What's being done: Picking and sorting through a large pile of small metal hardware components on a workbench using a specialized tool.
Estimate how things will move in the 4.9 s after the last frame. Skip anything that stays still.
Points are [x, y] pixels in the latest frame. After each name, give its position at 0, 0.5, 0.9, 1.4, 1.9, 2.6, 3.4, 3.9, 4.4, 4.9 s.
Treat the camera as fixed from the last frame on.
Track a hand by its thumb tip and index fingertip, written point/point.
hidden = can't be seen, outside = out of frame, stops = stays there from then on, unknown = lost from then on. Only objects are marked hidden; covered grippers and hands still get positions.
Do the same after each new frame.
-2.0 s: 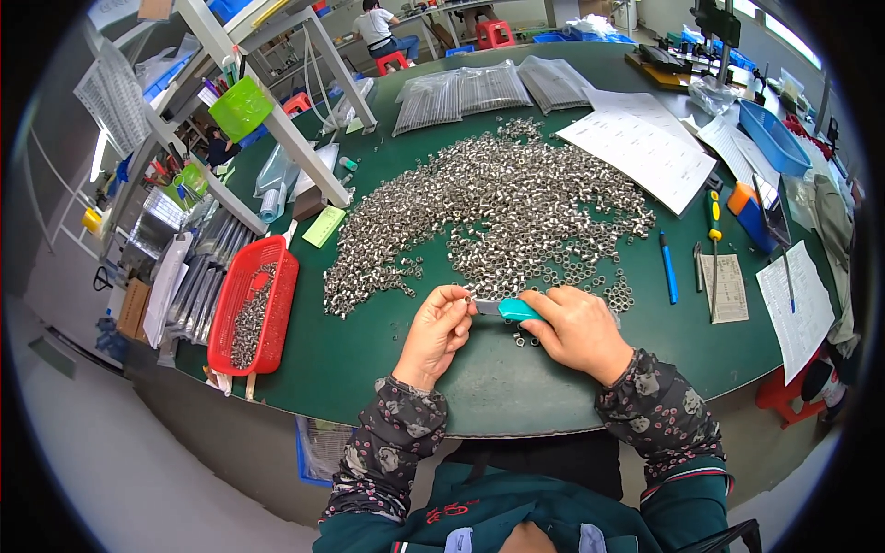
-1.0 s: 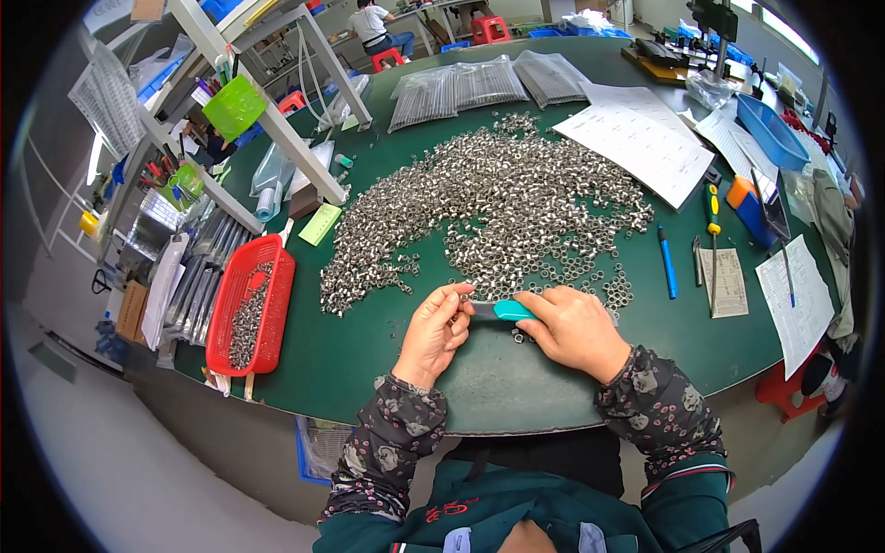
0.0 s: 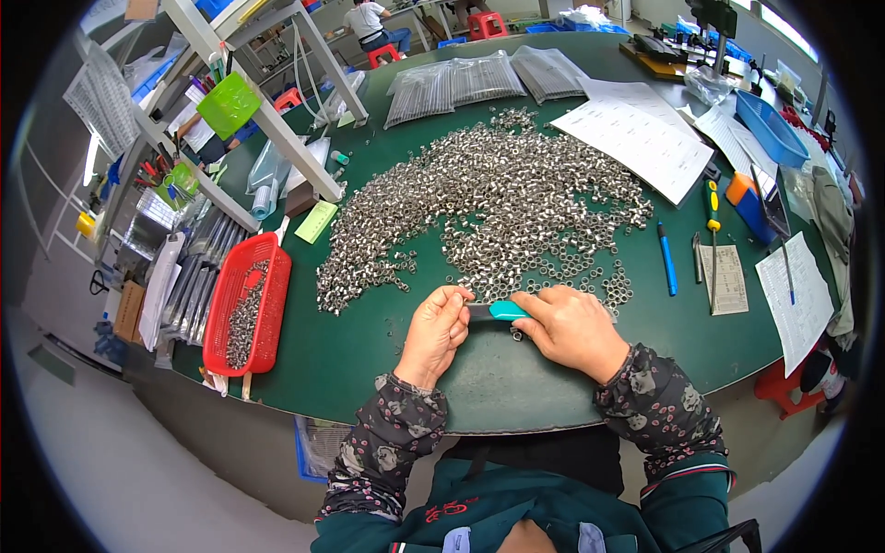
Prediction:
small metal ring: [465, 301] [465, 301] [467, 303] [467, 306] [469, 316] [472, 299] [469, 298] [468, 299] [469, 300] [449, 287]
left hand: [456, 294]/[468, 296] [457, 293]/[468, 296] [458, 293]/[470, 298] [458, 291]/[469, 302] [463, 297]/[472, 315] [462, 294]/[473, 302] [462, 298]/[468, 289] [459, 299]/[468, 291] [460, 299]/[470, 293] [440, 286]/[455, 285]
right hand: [520, 327]/[523, 304] [524, 325]/[521, 293] [527, 322]/[520, 289] [527, 323]/[521, 289] [531, 323]/[524, 295] [540, 313]/[530, 288] [523, 322]/[522, 303] [524, 322]/[524, 296] [529, 318]/[524, 285] [531, 336]/[515, 317]

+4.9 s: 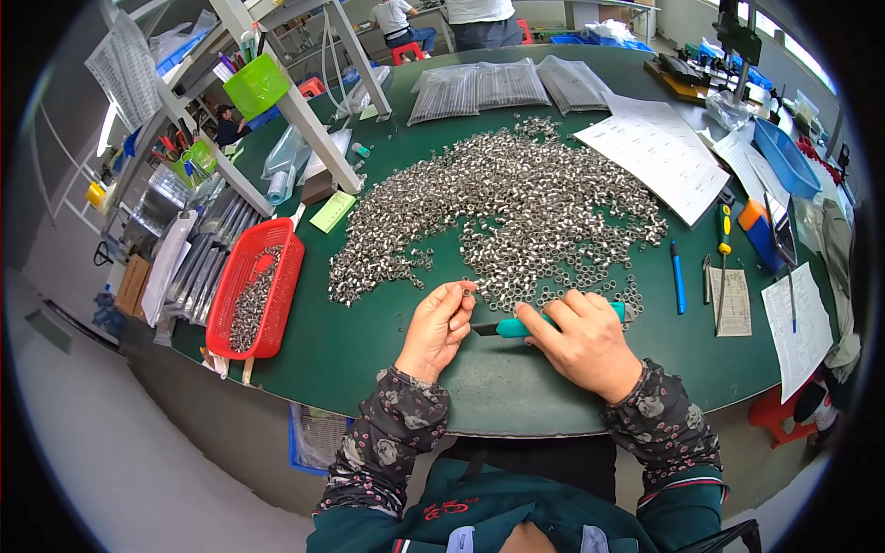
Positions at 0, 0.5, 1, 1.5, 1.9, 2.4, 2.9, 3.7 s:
teal utility knife: [523, 326] [529, 319] [529, 314] [532, 310] [529, 317] [537, 301] [534, 309] [535, 313]
small metal ring: [465, 288] [469, 292] [481, 295] [476, 297] [478, 305] [466, 286] [477, 292] [486, 304]
left hand: [456, 285]/[471, 285] [461, 289]/[476, 283] [472, 293]/[481, 292] [467, 288]/[478, 300] [470, 288]/[482, 305] [461, 283]/[472, 310] [469, 291]/[479, 285] [480, 301]/[487, 297]
right hand: [543, 342]/[529, 321] [534, 338]/[535, 306] [531, 329]/[544, 318] [536, 328]/[542, 303] [534, 333]/[538, 312] [543, 321]/[546, 288] [538, 327]/[541, 297] [540, 328]/[543, 304]

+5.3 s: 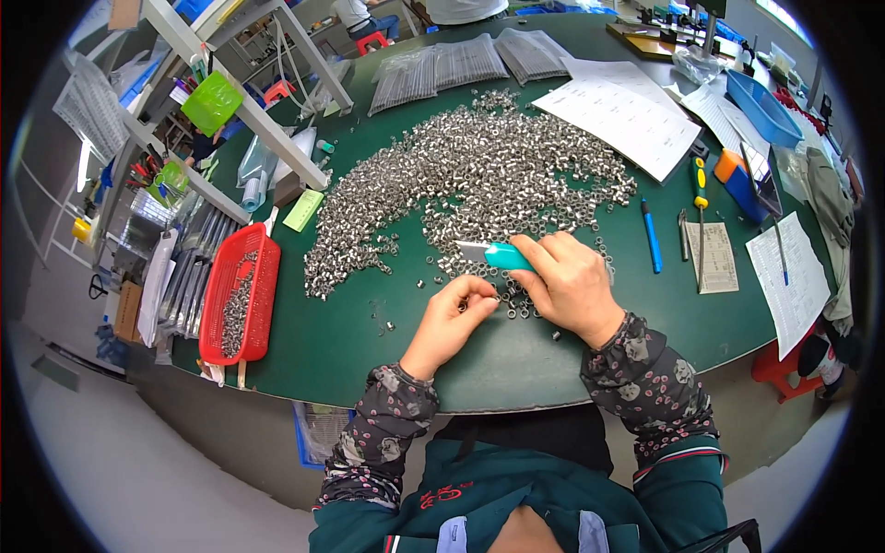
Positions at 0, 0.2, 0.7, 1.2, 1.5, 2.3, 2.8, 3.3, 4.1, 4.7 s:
teal utility knife: [513, 257] [511, 268] [503, 282] stops
small metal ring: [496, 299] [453, 269] [451, 273] [449, 278] [448, 277] [449, 280] [451, 290] [461, 298] [452, 272] [452, 278]
left hand: [486, 301]/[488, 294] [445, 276]/[452, 269] [442, 274]/[450, 264] [443, 271]/[456, 272] [442, 271]/[455, 272] [442, 270]/[454, 278] [443, 272]/[454, 289] [458, 285]/[462, 307] [444, 274]/[450, 268] [445, 278]/[450, 271]
right hand: [520, 273]/[520, 242] [518, 284]/[516, 255] [506, 299]/[507, 277] [506, 300]/[503, 277] [506, 301]/[504, 274] [508, 300]/[503, 269] [511, 302]/[503, 271] [526, 284]/[504, 265] [505, 299]/[504, 279] [507, 298]/[508, 278]

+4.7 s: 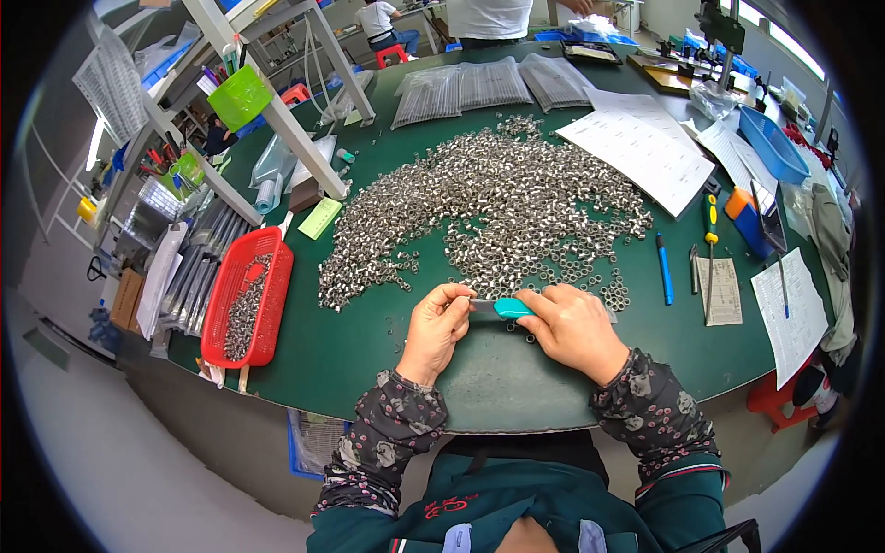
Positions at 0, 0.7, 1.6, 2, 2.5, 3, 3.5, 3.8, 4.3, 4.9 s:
teal utility knife: [520, 308] [510, 327] [519, 311] [524, 301] [518, 310] [519, 302] [520, 310] [523, 304] [518, 313] [520, 301]
small metal ring: [470, 300] [456, 287] [471, 294] [466, 293] [468, 295] [466, 293] [470, 301] [465, 296] stops
left hand: [463, 299]/[468, 293] [447, 288]/[458, 284] [464, 296]/[476, 286] [457, 293]/[470, 287] [462, 294]/[468, 288] [460, 294]/[467, 293] [463, 298]/[471, 296] [458, 296]/[465, 295] [462, 296]/[468, 293] [454, 292]/[465, 296]

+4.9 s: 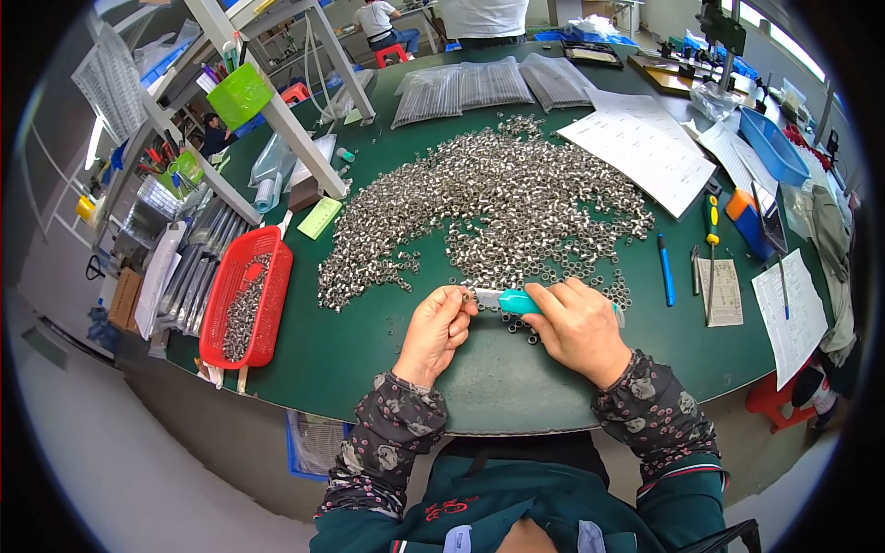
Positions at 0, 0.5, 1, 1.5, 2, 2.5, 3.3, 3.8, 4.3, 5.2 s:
teal utility knife: [523, 301] [524, 306] [524, 312] [524, 304] [520, 308] [534, 288] [524, 310] [522, 306] [538, 283] [527, 305]
right hand: [532, 320]/[535, 293] [528, 322]/[534, 302] [530, 325]/[532, 307] [530, 320]/[536, 298] [528, 323]/[531, 299] [539, 306]/[544, 280] [531, 326]/[532, 305] [531, 323]/[532, 301] [544, 299]/[549, 272] [531, 319]/[535, 296]

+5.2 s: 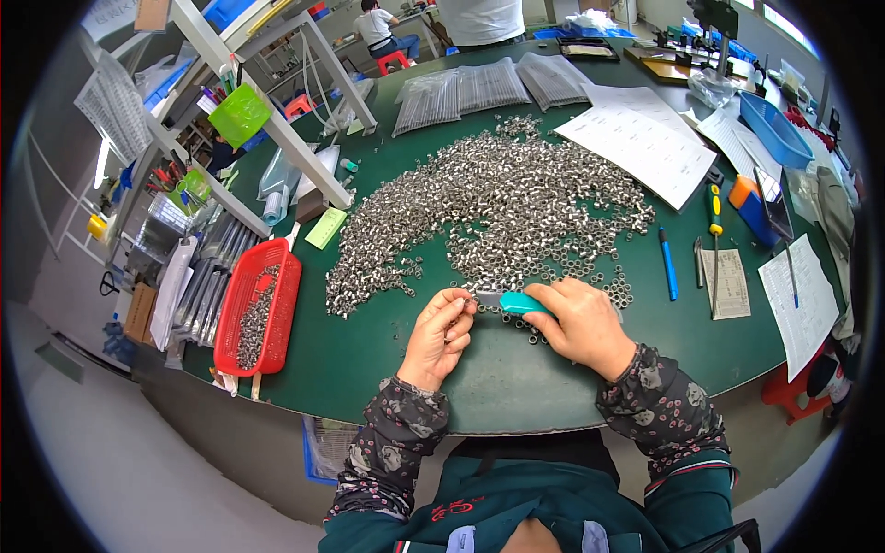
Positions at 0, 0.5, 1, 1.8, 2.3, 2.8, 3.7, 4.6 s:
small metal ring: [467, 300] [472, 302] [472, 307] [473, 322] [479, 327] [469, 301] stops
left hand: [459, 301]/[464, 296] [464, 300]/[472, 297] [462, 298]/[471, 302] [467, 307]/[471, 318] [477, 317]/[479, 329] [461, 300]/[466, 296] [468, 302]/[470, 296] [466, 305]/[472, 295]

